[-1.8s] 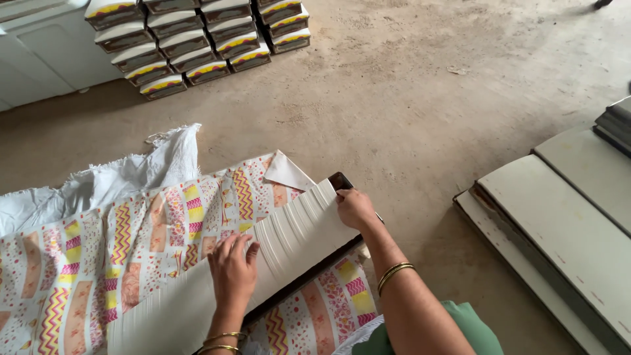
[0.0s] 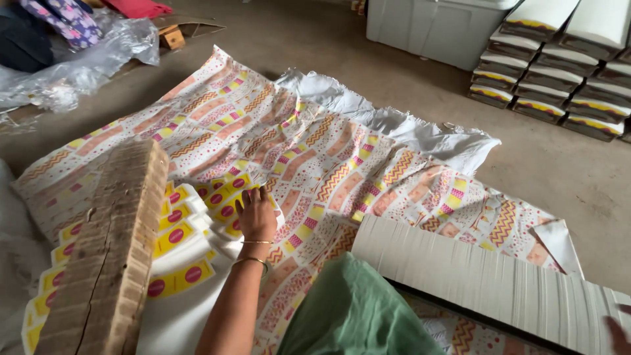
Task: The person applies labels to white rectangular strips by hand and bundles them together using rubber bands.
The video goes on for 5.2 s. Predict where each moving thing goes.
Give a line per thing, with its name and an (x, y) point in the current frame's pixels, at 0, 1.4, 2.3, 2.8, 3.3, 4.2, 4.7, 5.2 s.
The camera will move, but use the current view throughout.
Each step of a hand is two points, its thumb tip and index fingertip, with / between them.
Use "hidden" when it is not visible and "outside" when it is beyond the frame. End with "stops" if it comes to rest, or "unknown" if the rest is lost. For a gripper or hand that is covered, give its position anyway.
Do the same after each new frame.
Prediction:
stack of yellow and pink printed paper strips: (231, 200) (231, 200) (237, 198) (239, 193) (260, 182) hidden hidden outside
left hand: (278, 212)/(262, 188) (200, 193)/(196, 177) (199, 196)/(195, 181) (201, 195)/(196, 181) (201, 193)/(198, 181) (387, 261)/(398, 256) unknown

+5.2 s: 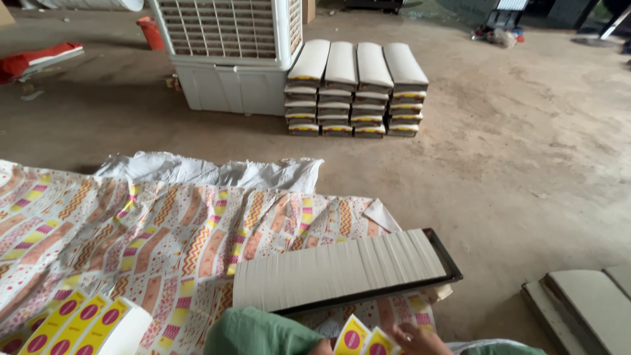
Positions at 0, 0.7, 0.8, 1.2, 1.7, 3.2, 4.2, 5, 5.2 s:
stack of yellow and pink printed paper strips: (363, 341) (347, 344) (345, 343) (345, 341) (345, 346) (365, 334) (357, 335) (387, 342) (378, 335)
left hand: outside/(360, 339) (333, 328)/(333, 325) (331, 323)/(330, 322) (332, 319)/(330, 320) (333, 329)/(328, 336) (356, 325)/(347, 325) (344, 308)/(348, 316) (294, 297)/(303, 311) (291, 292)/(301, 293)
right hand: (402, 353)/(394, 336) (372, 326)/(369, 329) (366, 331)/(367, 323) (364, 323)/(365, 328) (367, 320)/(363, 329) (365, 322)/(368, 325) (370, 313)/(361, 319) (389, 314)/(375, 328) (389, 314)/(374, 324)

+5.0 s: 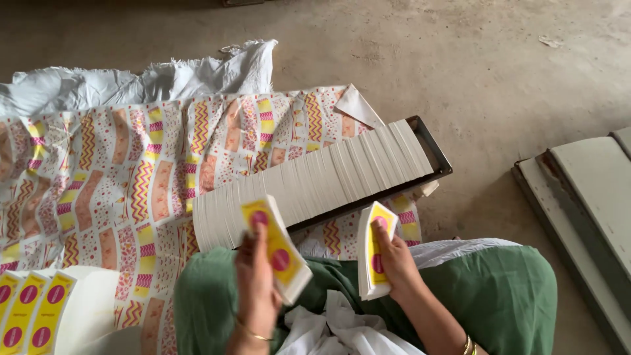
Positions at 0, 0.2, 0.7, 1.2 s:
stack of yellow and pink printed paper strips: (376, 251) (365, 247) (352, 240) (488, 274)
left hand: (262, 228)/(277, 238) (256, 226)/(269, 222) (351, 239)/(337, 218) (452, 272)/(475, 240)
right hand: (377, 224)/(362, 239) (377, 222)/(361, 233) (367, 232)/(341, 232) (538, 326)/outside

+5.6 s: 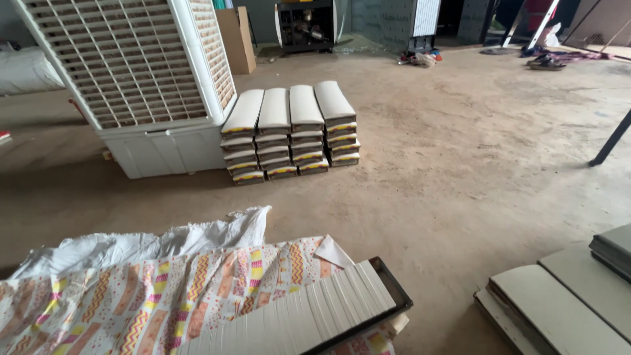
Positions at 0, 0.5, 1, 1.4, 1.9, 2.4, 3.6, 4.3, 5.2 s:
stack of yellow and pink printed paper strips: hidden hidden outside outside outside outside outside (386, 259) (386, 260)

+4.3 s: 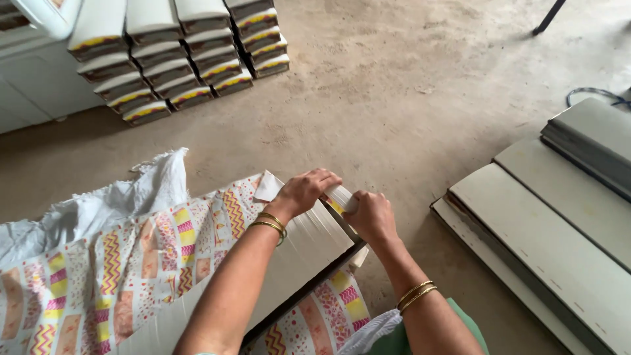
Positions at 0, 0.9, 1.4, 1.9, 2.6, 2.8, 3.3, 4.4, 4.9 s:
stack of yellow and pink printed paper strips: (338, 198) (338, 198) (339, 201) (342, 202) (338, 196) (338, 194) (366, 181) (294, 298) outside
left hand: (329, 194)/(339, 180) (326, 194)/(338, 182) (325, 194)/(341, 184) (338, 215)/(345, 181) (305, 204)/(298, 207) (303, 202)/(298, 206) (299, 203)/(294, 207) (243, 334)/(211, 303) outside
right hand: (345, 216)/(351, 201) (345, 215)/(353, 202) (347, 215)/(356, 205) (340, 220)/(352, 210) (331, 202)/(346, 195) (333, 204)/(346, 196) (363, 181)/(371, 182) (291, 297)/(296, 268) outside

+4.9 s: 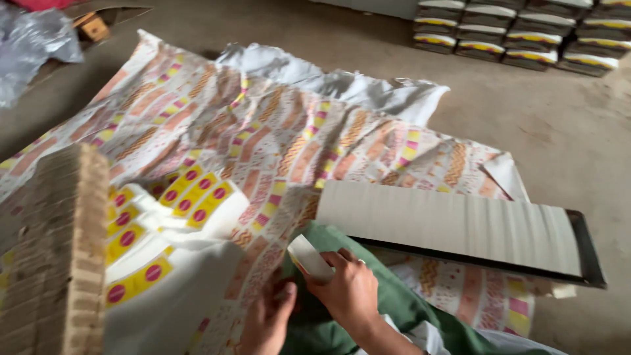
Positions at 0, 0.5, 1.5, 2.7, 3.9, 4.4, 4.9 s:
stack of yellow and pink printed paper strips: (313, 260) (310, 289) (315, 268) (294, 278) (297, 273) (405, 223) (561, 220)
left hand: (289, 286)/(278, 265) (296, 279)/(299, 274) (236, 268)/(235, 274) (260, 249)/(283, 230) (281, 279)/(292, 256) (387, 225)/(407, 202) (412, 230)/(413, 209)
right hand: (305, 274)/(323, 259) (301, 306)/(308, 256) (320, 275)/(328, 251) (310, 291)/(313, 264) (298, 281)/(319, 269) (417, 251)/(420, 233) (564, 235)/(571, 236)

